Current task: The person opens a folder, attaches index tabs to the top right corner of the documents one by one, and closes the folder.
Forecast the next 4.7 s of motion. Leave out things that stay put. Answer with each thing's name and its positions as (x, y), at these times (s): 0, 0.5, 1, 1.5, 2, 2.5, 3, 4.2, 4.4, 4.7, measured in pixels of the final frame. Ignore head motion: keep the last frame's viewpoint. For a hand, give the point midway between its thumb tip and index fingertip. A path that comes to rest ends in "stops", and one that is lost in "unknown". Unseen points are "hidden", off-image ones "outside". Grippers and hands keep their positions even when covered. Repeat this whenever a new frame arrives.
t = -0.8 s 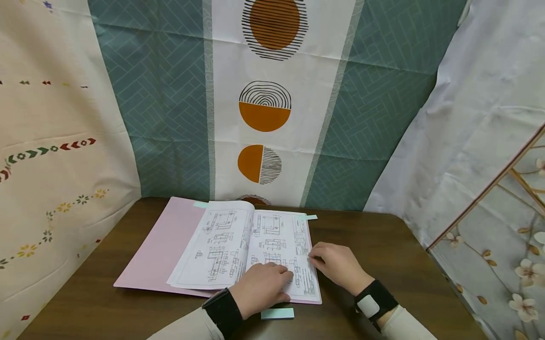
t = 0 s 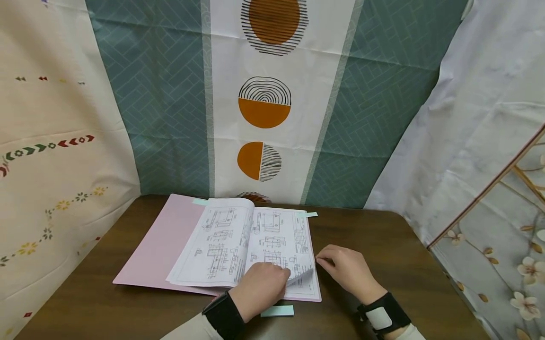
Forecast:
white technical drawing page: (279, 248) (280, 247) (281, 246) (281, 244) (279, 238) (258, 231) (241, 231) (220, 239) stops
left hand: (281, 284) (284, 279) (286, 277) (283, 269) (265, 259) (237, 259) (224, 259) (247, 262) (255, 263) (249, 264)
right hand: (315, 263) (315, 268) (313, 269) (307, 279) (306, 284) stops

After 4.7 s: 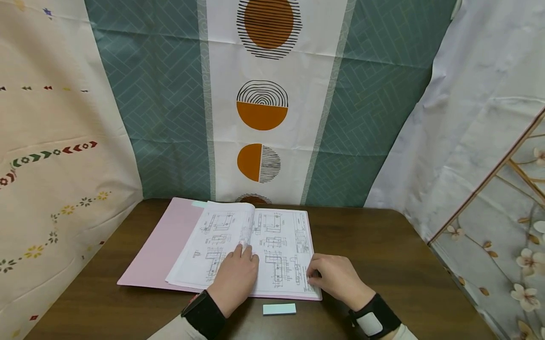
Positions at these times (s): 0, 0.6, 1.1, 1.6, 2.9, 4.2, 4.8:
pad of light blue index tabs: (279, 309) (279, 309) (279, 309) (279, 309) (279, 309) (281, 308) (286, 287)
left hand: (250, 263) (245, 262) (245, 263) (247, 264) (272, 311) (267, 310) (273, 289)

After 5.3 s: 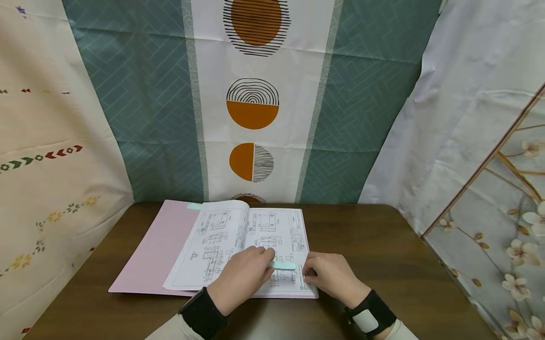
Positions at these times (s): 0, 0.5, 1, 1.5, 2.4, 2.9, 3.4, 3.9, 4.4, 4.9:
pad of light blue index tabs: (283, 265) (278, 257) (279, 256) (278, 256) (276, 255) (276, 256) (276, 257) (280, 261) (281, 267) (279, 270)
right hand: (302, 280) (299, 275) (285, 258) (280, 260) (280, 257) (280, 259) (280, 259) (280, 256) (280, 255) (283, 250)

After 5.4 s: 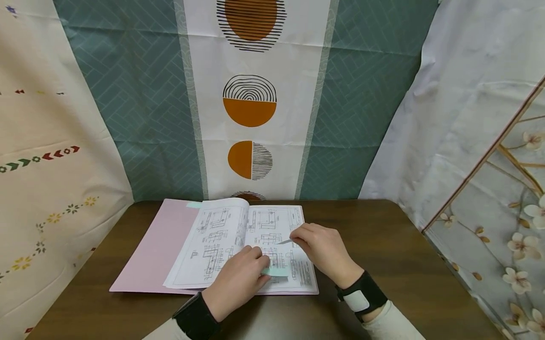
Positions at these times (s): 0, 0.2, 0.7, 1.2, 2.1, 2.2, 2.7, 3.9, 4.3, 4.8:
pad of light blue index tabs: (275, 271) (277, 279) (278, 303) (278, 307) stops
single light blue index tab: (285, 242) (285, 243) (284, 245) (284, 246) (286, 244) (288, 244) (288, 242) (294, 208) stops
left hand: (266, 276) (267, 283) (269, 306) (266, 310) (267, 274) (266, 269) (262, 265) stops
right hand: (290, 242) (289, 242) (287, 244) (287, 245) (290, 244) (291, 243) (293, 241) (299, 209) stops

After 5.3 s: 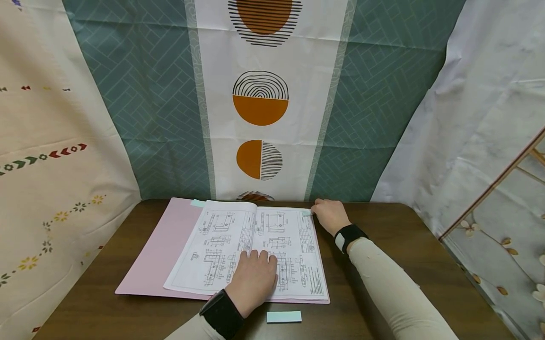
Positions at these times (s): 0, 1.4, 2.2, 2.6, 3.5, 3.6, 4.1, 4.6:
left hand: (272, 269) (272, 269) (302, 237) (307, 232) (304, 227) (302, 226) (299, 235) (289, 280)
right hand: (312, 212) (310, 215) (310, 217) (311, 218) (311, 217) (310, 217) (310, 218) (316, 228)

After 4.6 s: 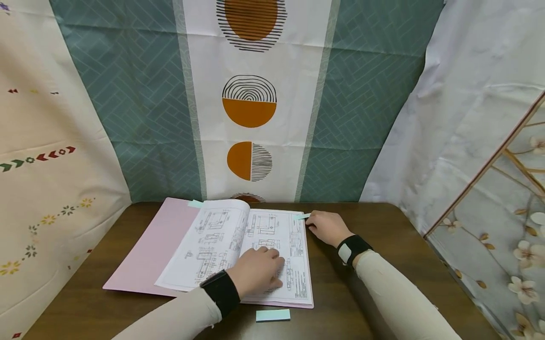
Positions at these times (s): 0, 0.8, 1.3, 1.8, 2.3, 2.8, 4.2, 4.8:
single light blue index tab: (302, 216) (302, 216) (302, 216) (302, 216) (302, 216) (302, 216) (207, 181) (197, 196)
white technical drawing page: (278, 246) (264, 246) (268, 248) (268, 247) (269, 247) (270, 248) (226, 244) (221, 245)
left hand: (279, 276) (278, 282) (276, 280) (277, 275) (277, 276) (271, 272) (206, 261) (210, 266)
right hand: (306, 227) (304, 237) (313, 251) (308, 265) (298, 276) stops

